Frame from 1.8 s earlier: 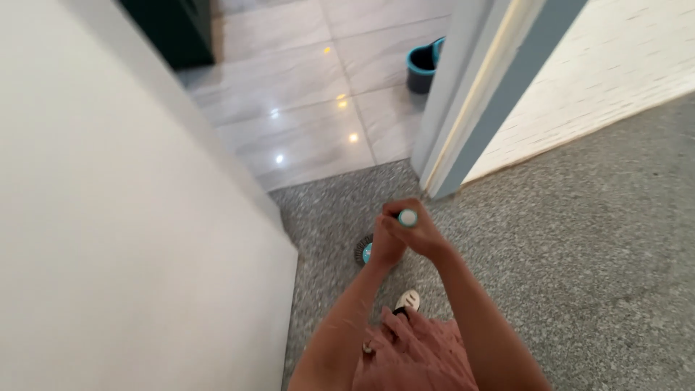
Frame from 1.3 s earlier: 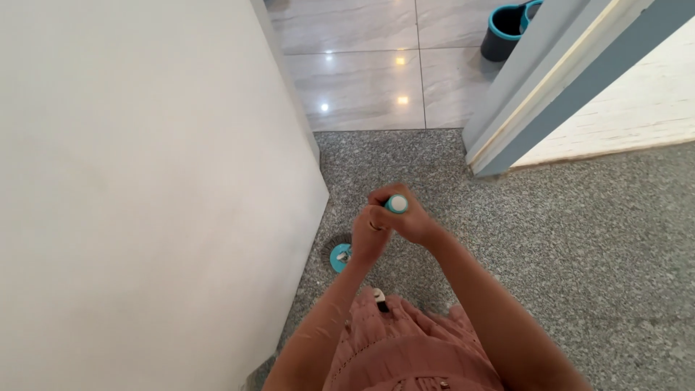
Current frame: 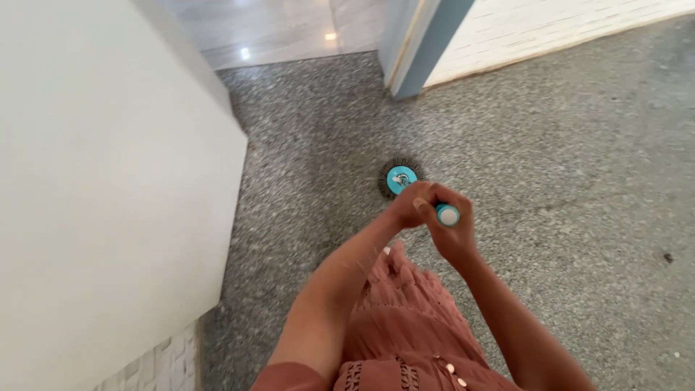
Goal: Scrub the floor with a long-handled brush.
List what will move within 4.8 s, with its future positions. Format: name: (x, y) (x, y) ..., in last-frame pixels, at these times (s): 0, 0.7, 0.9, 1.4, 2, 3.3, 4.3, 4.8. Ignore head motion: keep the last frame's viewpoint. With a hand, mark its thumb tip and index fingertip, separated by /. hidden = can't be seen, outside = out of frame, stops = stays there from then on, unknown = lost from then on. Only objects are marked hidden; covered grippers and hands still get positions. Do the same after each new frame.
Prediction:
turquoise long-handled round floor brush: (403, 180) (235, 235) (240, 235) (333, 209) (471, 192) (251, 60) (422, 135) (438, 153)
left hand: (442, 208)/(439, 202) (305, 215)/(300, 232) (303, 228)/(294, 237) (403, 206)/(399, 204) (499, 224)/(497, 221) (296, 120)/(296, 119) (457, 183)/(459, 175) (459, 185)/(461, 179)
right hand: (418, 202)/(430, 213) (281, 253)/(304, 252) (277, 259)/(297, 260) (392, 219)/(404, 228) (488, 228)/(496, 239) (273, 139)/(287, 133) (451, 180)/(455, 184) (429, 164)/(438, 175)

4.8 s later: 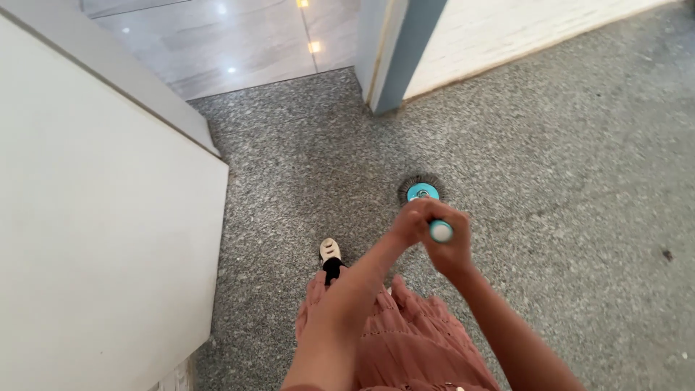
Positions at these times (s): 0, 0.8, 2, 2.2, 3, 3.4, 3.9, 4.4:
turquoise long-handled round floor brush: (422, 194) (209, 108) (325, 70) (327, 79) (438, 182) (425, 188) (332, 199) (315, 226)
left hand: (447, 221)/(449, 213) (258, 145)/(250, 153) (357, 138)/(354, 128) (368, 140)/(360, 135) (455, 222)/(456, 219) (446, 227)/(447, 221) (344, 221)/(335, 224) (349, 238)/(342, 240)
right hand: (413, 214)/(423, 224) (213, 177)/(226, 172) (324, 137)/(331, 139) (340, 141)/(347, 146) (449, 195)/(455, 200) (422, 201)/(430, 213) (306, 279)/(315, 272) (353, 296)/(364, 295)

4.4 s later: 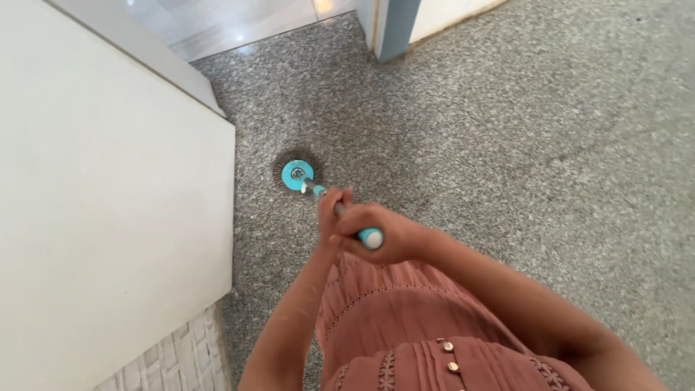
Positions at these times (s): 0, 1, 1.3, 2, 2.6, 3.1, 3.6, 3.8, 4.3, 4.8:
turquoise long-handled round floor brush: (307, 182) (451, 120) (434, 111) (467, 63) (442, 49) (503, 23) (502, 12) (477, 5) outside outside
left hand: (349, 196)/(342, 197) (451, 172)/(454, 164) (430, 167)/(440, 161) (335, 117)/(343, 120) (353, 123)/(360, 125) (355, 74)/(363, 76) (364, 53)/(371, 57) (355, 41)/(363, 44) outside/(379, 9) outside/(372, 14)
right hand: (338, 247)/(351, 246) (423, 193)/(443, 167) (432, 173)/(421, 180) (454, 124)/(449, 131) (397, 113)/(383, 121) (469, 78)/(459, 86) (479, 71)/(466, 73) (440, 60)/(428, 58) (404, 2)/outside (403, 36)/(390, 33)

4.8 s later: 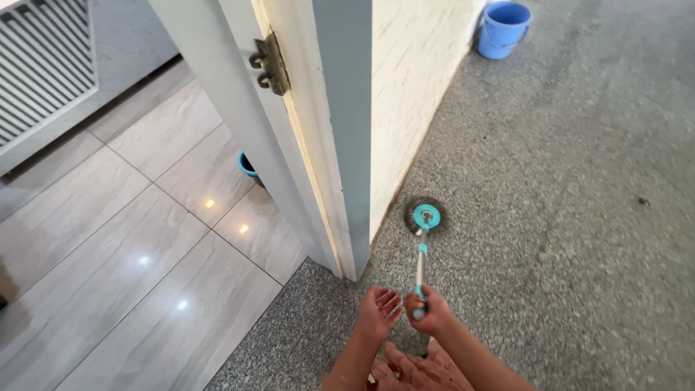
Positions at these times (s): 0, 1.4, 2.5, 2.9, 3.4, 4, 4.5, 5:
turquoise long-handled round floor brush: (424, 239) (454, 232) (458, 238) (461, 238) (478, 223) (445, 312) (461, 303) (479, 277)
left hand: (374, 286)/(387, 289) (398, 271)/(413, 270) (394, 280)/(409, 278) (393, 282)/(408, 281) (398, 276)/(411, 274) (441, 278)/(464, 296) (510, 292)/(510, 301) (510, 292)/(501, 304)
right hand: (423, 284)/(416, 293) (447, 268)/(441, 275) (452, 274)/(449, 281) (459, 266)/(457, 271) (497, 216)/(497, 221) (484, 288)/(485, 295) (525, 290)/(526, 295) (519, 301)/(516, 302)

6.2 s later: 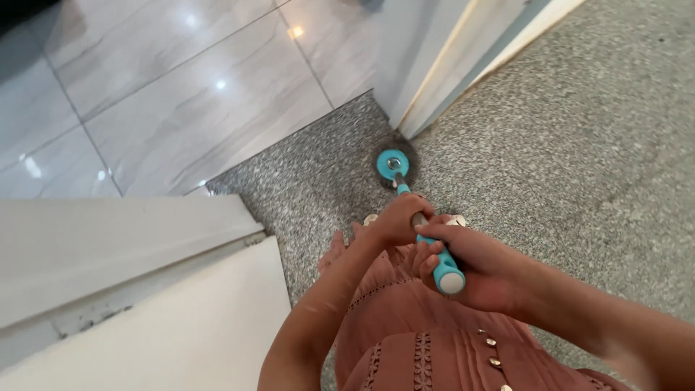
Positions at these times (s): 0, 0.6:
turquoise long-handled round floor brush: (402, 188) (280, 205)
left hand: (435, 224)/(423, 223) (342, 207)/(331, 222)
right hand: (421, 225)/(427, 230) (330, 227)/(336, 235)

